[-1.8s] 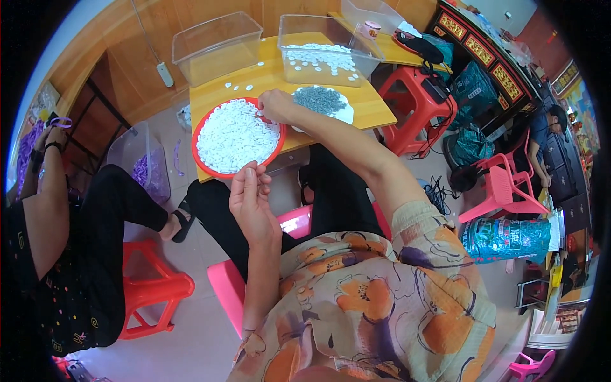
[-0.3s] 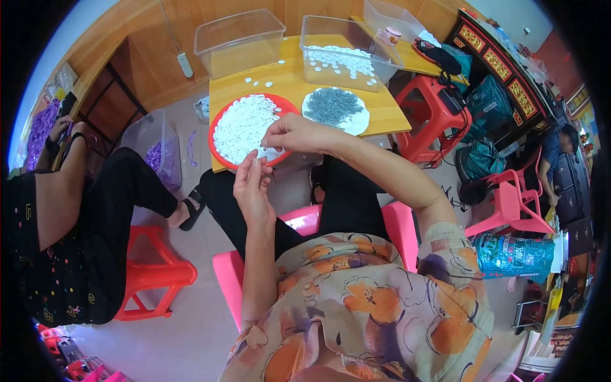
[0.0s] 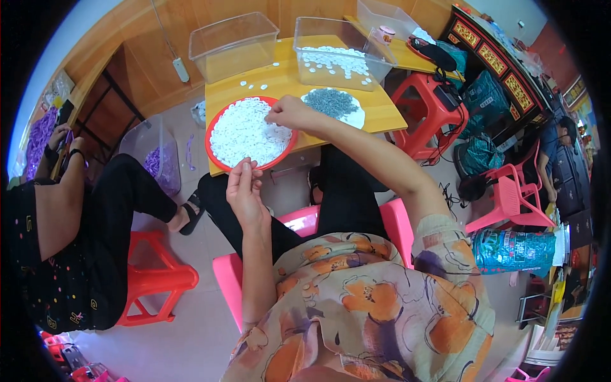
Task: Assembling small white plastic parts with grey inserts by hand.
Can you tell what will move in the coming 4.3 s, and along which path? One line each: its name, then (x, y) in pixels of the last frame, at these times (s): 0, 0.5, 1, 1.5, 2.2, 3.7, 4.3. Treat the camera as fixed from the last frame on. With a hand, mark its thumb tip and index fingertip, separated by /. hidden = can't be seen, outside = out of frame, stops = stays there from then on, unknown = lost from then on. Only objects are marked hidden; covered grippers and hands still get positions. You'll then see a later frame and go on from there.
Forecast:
small white plastic part: hidden hidden hidden hidden (278, 161) (310, 172) (301, 171)
left hand: (247, 165)/(249, 159) (253, 165)/(255, 159) (256, 163)/(260, 157) (258, 163)/(262, 157) (278, 166)/(276, 156) (309, 173)/(307, 167) (297, 172)/(297, 166)
right hand: (268, 120)/(274, 122) (286, 117)/(285, 113) (283, 118)/(285, 117) (281, 114)/(283, 111) (288, 162)/(285, 162) (347, 118)/(351, 114) (341, 108)/(348, 111)

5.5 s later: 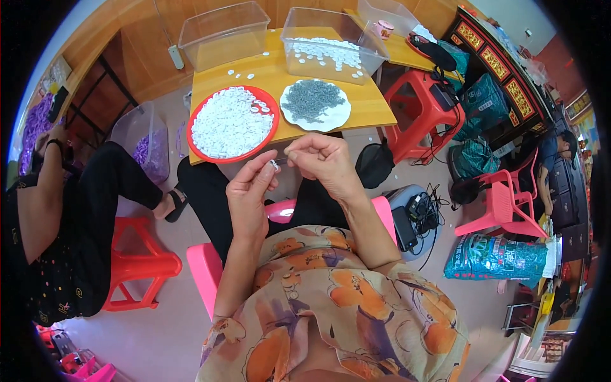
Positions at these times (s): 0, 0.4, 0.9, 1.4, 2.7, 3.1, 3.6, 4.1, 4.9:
small white plastic part: (274, 164) (269, 163) (270, 164) (271, 163) (274, 163) (275, 163) (240, 155) (243, 154) (255, 157)
small grey insert: (283, 159) (277, 162) (276, 164) (276, 163) (278, 162) (277, 161) hidden hidden (260, 154)
left hand: (272, 167)/(274, 153) (267, 166)/(266, 151) (269, 167)/(267, 154) (269, 168)/(267, 155) (274, 166)/(272, 155) (277, 166)/(273, 156) (239, 156)/(235, 145) (241, 155)/(240, 146) (253, 161)/(250, 151)
right hand: (297, 153)/(293, 151) (290, 161)/(286, 154) (287, 164)/(282, 148) (286, 163)/(283, 144) (288, 164)/(287, 160) (287, 164)/(286, 161) (269, 103)/(268, 100) (272, 108)/(269, 107) (281, 146)/(276, 137)

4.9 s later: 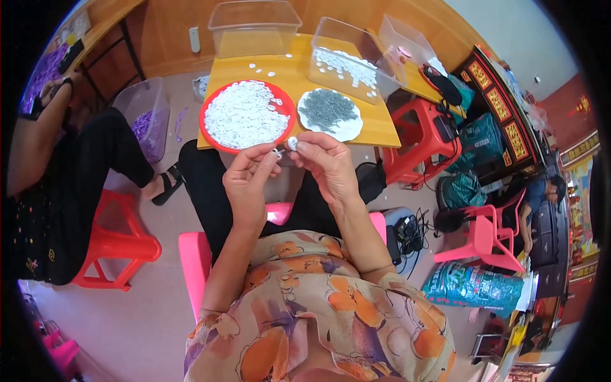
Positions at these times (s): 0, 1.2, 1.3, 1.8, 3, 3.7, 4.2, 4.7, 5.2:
small white plastic part: (277, 153) (286, 157) (286, 157) (293, 161) (277, 167) (285, 172) stops
small white plastic part: (292, 143) (290, 153) (290, 153) (296, 158) (279, 163) stops
left hand: (275, 156)/(273, 146) (283, 161)/(281, 150) (283, 160)/(281, 149) (290, 165)/(288, 157) (272, 168)/(287, 148) (276, 169)/(298, 155) (276, 167)/(300, 153) (274, 171)/(296, 153) (273, 166)/(293, 152)
right hand: (305, 147)/(300, 138) (299, 162)/(299, 148) (299, 162)/(299, 148) (308, 164)/(306, 146) (286, 179)/(292, 164) (289, 178)/(299, 177) (288, 179)/(298, 173) (285, 181)/(298, 177) (281, 178)/(294, 172)

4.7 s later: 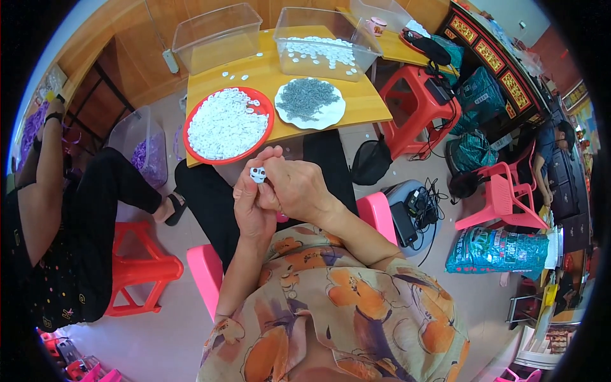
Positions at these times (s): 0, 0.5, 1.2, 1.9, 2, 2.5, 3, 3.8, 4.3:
left hand: (246, 177)/(268, 152) (248, 171)/(266, 153) (256, 170)/(266, 150) (255, 159)/(262, 150) stops
right hand: (263, 183)/(274, 176) (260, 180)/(271, 172) (271, 169)/(270, 174) (338, 5)/(333, 8) (342, 7)/(334, 5) outside outside outside outside

